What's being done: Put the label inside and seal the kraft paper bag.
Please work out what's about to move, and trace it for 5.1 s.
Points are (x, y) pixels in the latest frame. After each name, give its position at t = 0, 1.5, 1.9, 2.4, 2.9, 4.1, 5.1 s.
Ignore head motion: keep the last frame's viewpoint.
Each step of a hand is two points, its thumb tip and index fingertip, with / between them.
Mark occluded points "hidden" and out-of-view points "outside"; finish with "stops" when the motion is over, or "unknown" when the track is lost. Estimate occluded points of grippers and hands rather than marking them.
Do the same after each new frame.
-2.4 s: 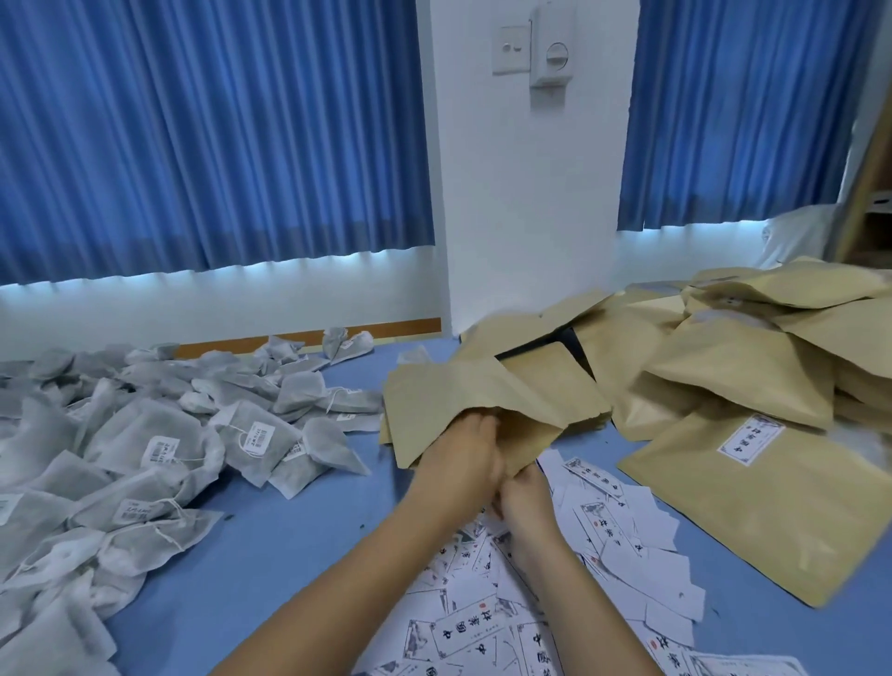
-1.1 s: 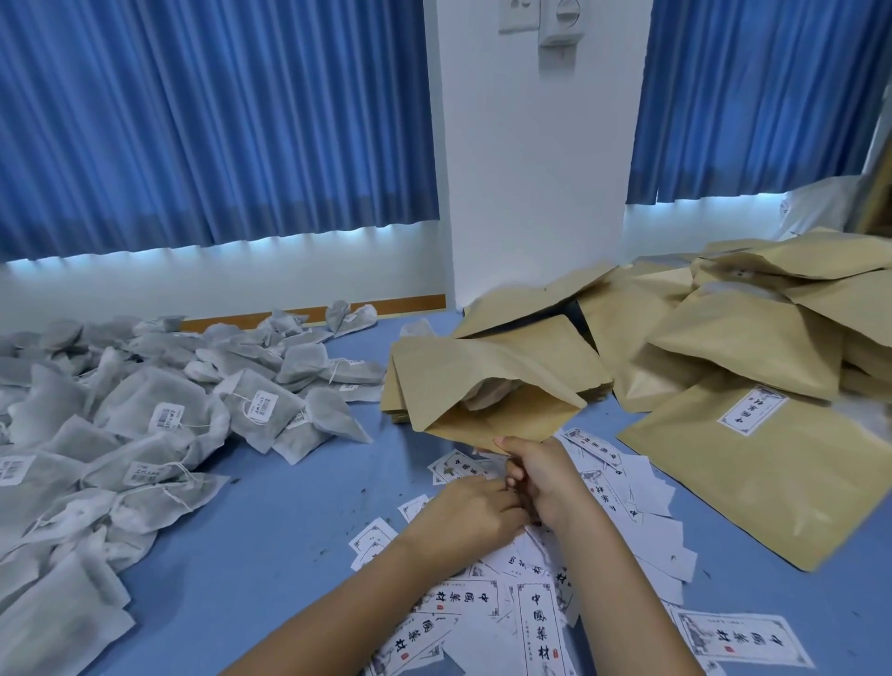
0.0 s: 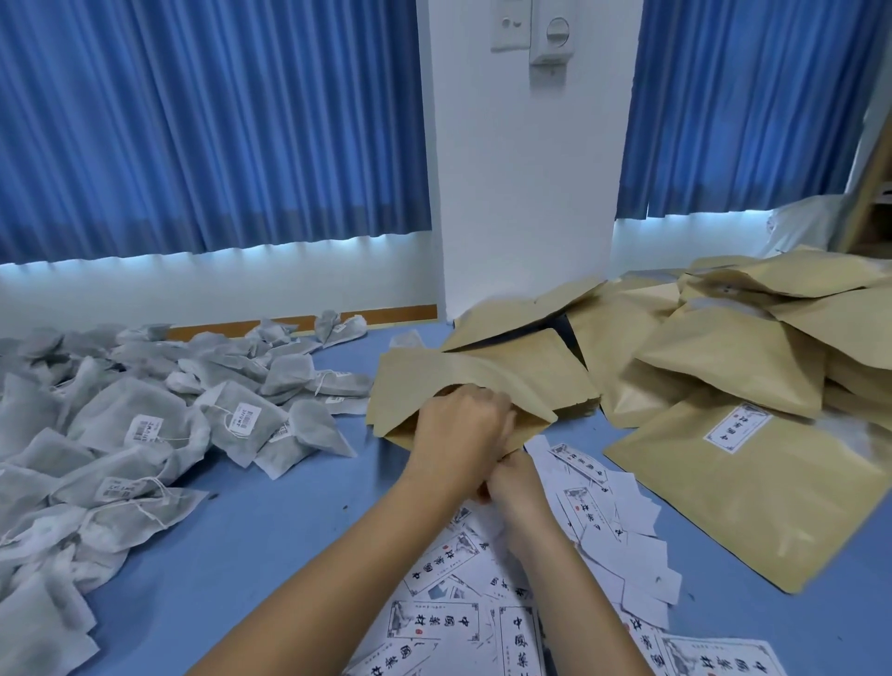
kraft paper bag: (453, 393) (405, 422) (410, 422) (415, 425) (449, 420) stops
left hand: (491, 405)/(488, 417) (394, 461)/(395, 455) (400, 462)/(403, 455) (411, 467)/(417, 458) (409, 481)/(412, 496) (436, 490)/(438, 502) (411, 479)/(421, 498)
right hand: (478, 466)/(480, 465) (479, 450)/(481, 465) (463, 451)/(466, 461) (454, 460)/(461, 458) (480, 461)/(489, 460) (427, 485)/(434, 478) (464, 465)/(474, 454)

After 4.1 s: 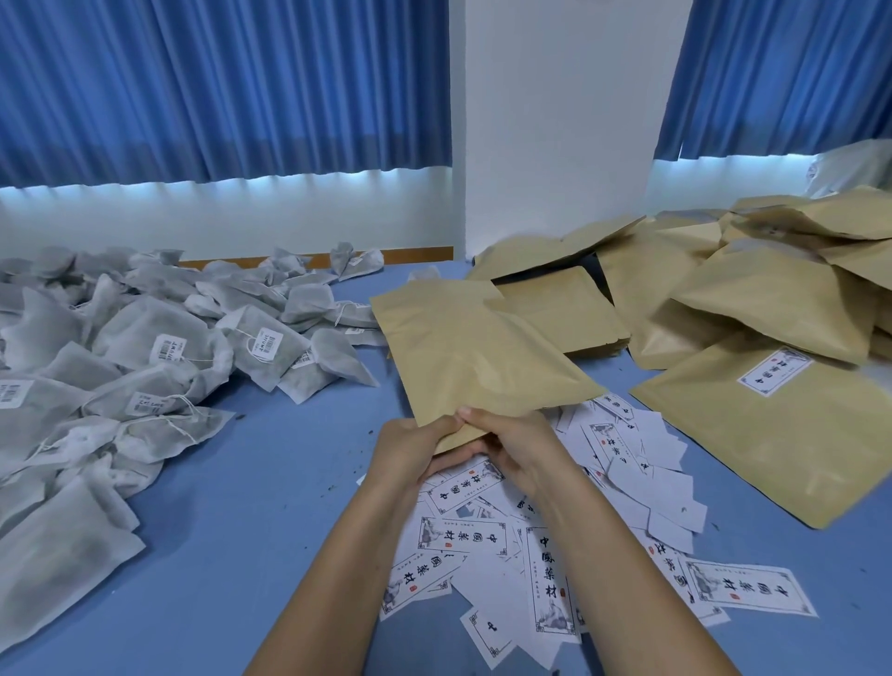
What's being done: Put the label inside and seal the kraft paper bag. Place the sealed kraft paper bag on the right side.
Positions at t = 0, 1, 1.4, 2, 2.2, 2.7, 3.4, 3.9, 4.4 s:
kraft paper bag: (474, 355) (473, 356) (468, 352) (506, 320) (541, 269) (546, 248) stops
kraft paper bag: (560, 309) (560, 309) (560, 309) (560, 309) (560, 309) (505, 313) (456, 362) (385, 368) (355, 375)
left hand: (465, 419)/(465, 431) (440, 407)/(450, 425) (428, 400)/(433, 417) (435, 355)/(451, 356) (469, 302)/(474, 305) (491, 374)/(485, 346) (391, 391)/(426, 367) (484, 417)/(488, 386) (446, 409)/(446, 427)
right hand: (455, 414)/(460, 408) (492, 397)/(502, 386) (513, 391)/(508, 393) (553, 356)/(550, 361) (584, 303)/(584, 305) (552, 326)/(548, 318) (532, 383)/(581, 360) (490, 374)/(482, 366) (454, 412)/(446, 381)

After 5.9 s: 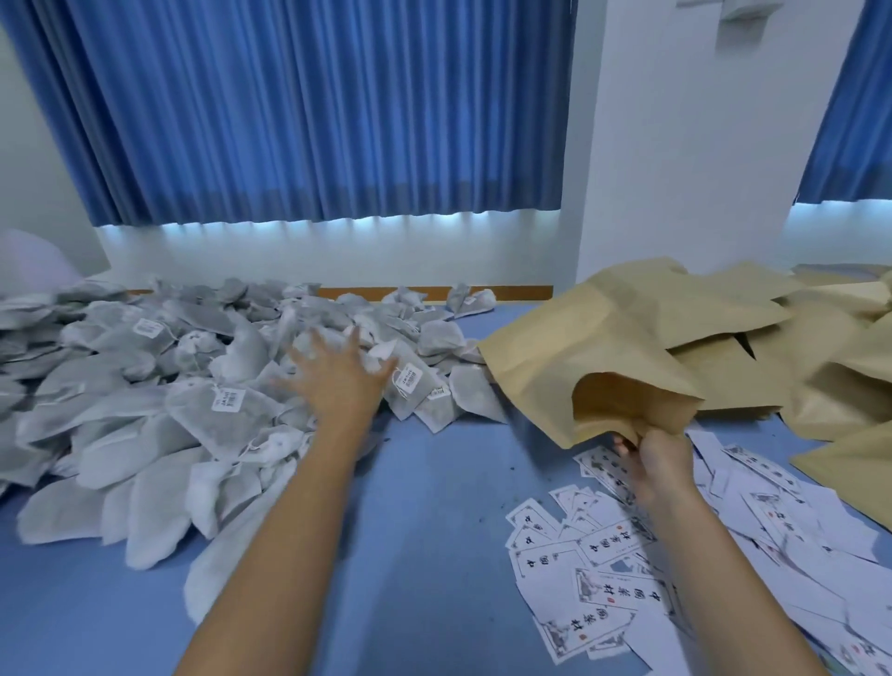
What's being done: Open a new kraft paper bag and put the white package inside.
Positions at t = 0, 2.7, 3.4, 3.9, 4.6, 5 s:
kraft paper bag: (585, 365) (676, 376) (653, 366) (667, 373) (658, 381) (669, 378)
white herb sachet: (401, 378) (675, 417) hidden hidden hidden (655, 377)
white herb sachet: hidden (500, 451) (500, 451) (500, 451) (503, 448) (533, 445)
left hand: (399, 358)/(362, 335) (652, 434)/(643, 393) (668, 408)/(661, 385) (696, 410)/(694, 412) (537, 453)/(497, 423) (536, 453)/(517, 416)
right hand: (631, 429)/(631, 412) (658, 434)/(662, 432) (655, 438)/(648, 423) (673, 446)/(671, 434) (671, 438)/(661, 430) (691, 427)/(683, 421)

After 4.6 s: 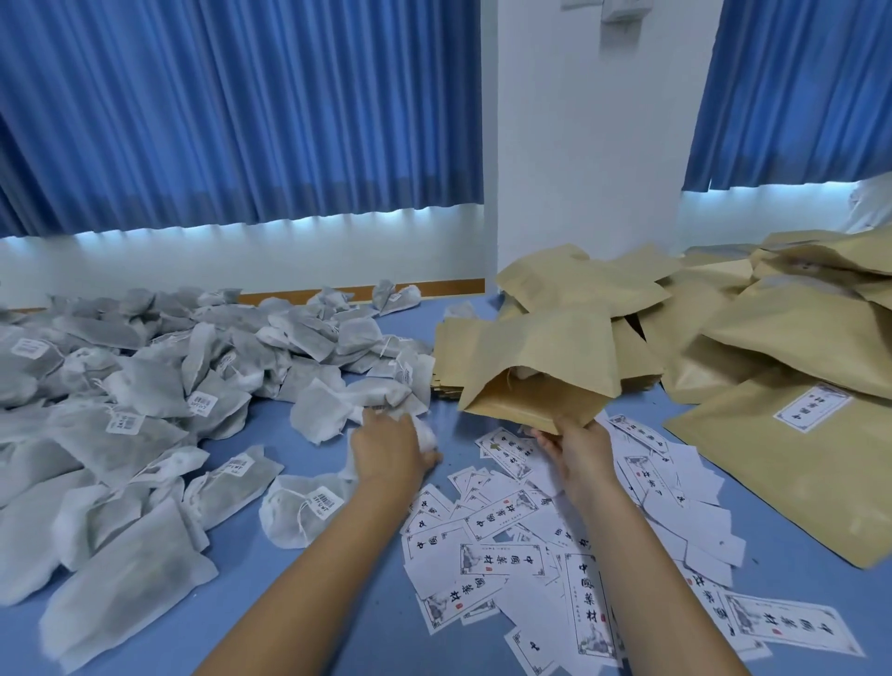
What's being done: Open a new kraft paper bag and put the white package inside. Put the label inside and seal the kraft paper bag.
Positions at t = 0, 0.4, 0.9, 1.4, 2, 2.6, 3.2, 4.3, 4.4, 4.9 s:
kraft paper bag: (541, 362) (546, 359) (528, 363) (530, 368) (536, 364) (529, 371) (519, 370) (512, 386) (510, 387) (487, 393)
white herb sachet: (397, 439) (425, 434) (568, 400) hidden hidden hidden hidden hidden hidden hidden
left hand: (437, 441)/(400, 416) (435, 441)/(418, 407) (537, 399)/(535, 389) (556, 445)/(554, 448) (507, 413)/(508, 425) (537, 410)/(556, 409) (520, 425)/(528, 427) (573, 448)/(567, 483) (533, 412)/(542, 441) (479, 419)/(470, 413)
right hand: (553, 415)/(548, 408) (567, 403)/(560, 398) (563, 434)/(555, 439) (555, 421)/(553, 420) (566, 416)/(560, 414) (560, 425)/(556, 420) (547, 428)/(544, 428) (562, 402)/(548, 409) (555, 403)/(539, 406) (551, 419)/(552, 425)

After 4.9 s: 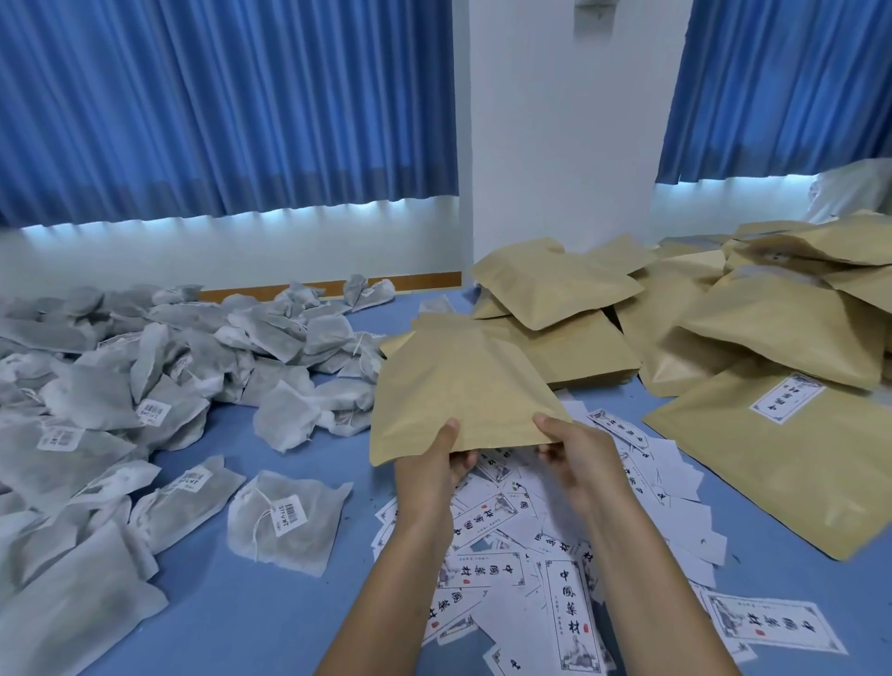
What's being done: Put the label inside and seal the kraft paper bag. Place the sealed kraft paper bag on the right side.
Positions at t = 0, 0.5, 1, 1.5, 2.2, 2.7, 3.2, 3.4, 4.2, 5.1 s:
kraft paper bag: (463, 393) (463, 392) (481, 392) (510, 391) (500, 390) (465, 401) (463, 392) (459, 391) (670, 246) (653, 246)
kraft paper bag: (569, 348) (569, 348) (569, 348) (569, 348) (569, 348) (569, 348) (569, 348) (569, 348) (569, 348) (522, 365)
left hand: (455, 421)/(445, 415) (457, 422)/(442, 414) (465, 425)/(455, 422) (467, 429)/(474, 446) (462, 428)/(462, 438) (476, 427)/(454, 423) (426, 416)/(432, 414) (393, 430)/(420, 436) (640, 263)/(626, 262) (490, 432)/(508, 410)
right hand: (530, 418)/(531, 424) (499, 421)/(503, 429) (491, 429)/(499, 422) (480, 437)/(487, 438) (507, 423)/(516, 424) (513, 414)/(515, 413) (557, 416)/(538, 432) (539, 421)/(526, 428) (725, 280)/(715, 271) (546, 401)/(538, 390)

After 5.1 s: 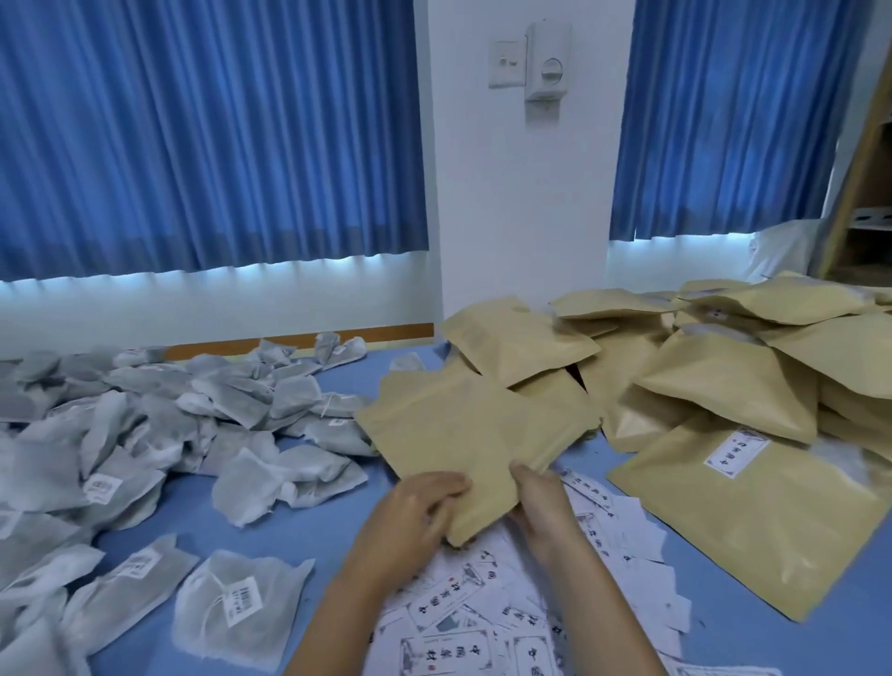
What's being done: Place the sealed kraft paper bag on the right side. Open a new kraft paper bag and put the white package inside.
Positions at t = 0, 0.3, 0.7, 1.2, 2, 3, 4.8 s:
kraft paper bag: (471, 439) (423, 446) (406, 454) (390, 447) (384, 458) (467, 434) (397, 464)
white herb sachet: (319, 474) (319, 474) (319, 474) (319, 474) (319, 474) (368, 446) hidden
left hand: (453, 498)/(471, 474) (466, 508)/(469, 479) (448, 505)/(442, 516) (435, 485)/(434, 496) (357, 476)/(392, 425) (382, 471)/(370, 445) (441, 462)/(426, 452)
right hand: (509, 463)/(500, 451) (466, 472)/(454, 474) (449, 504)/(437, 486) (458, 490)/(437, 493) (500, 505)/(471, 442) (517, 458)/(511, 452) (458, 504)/(440, 483)

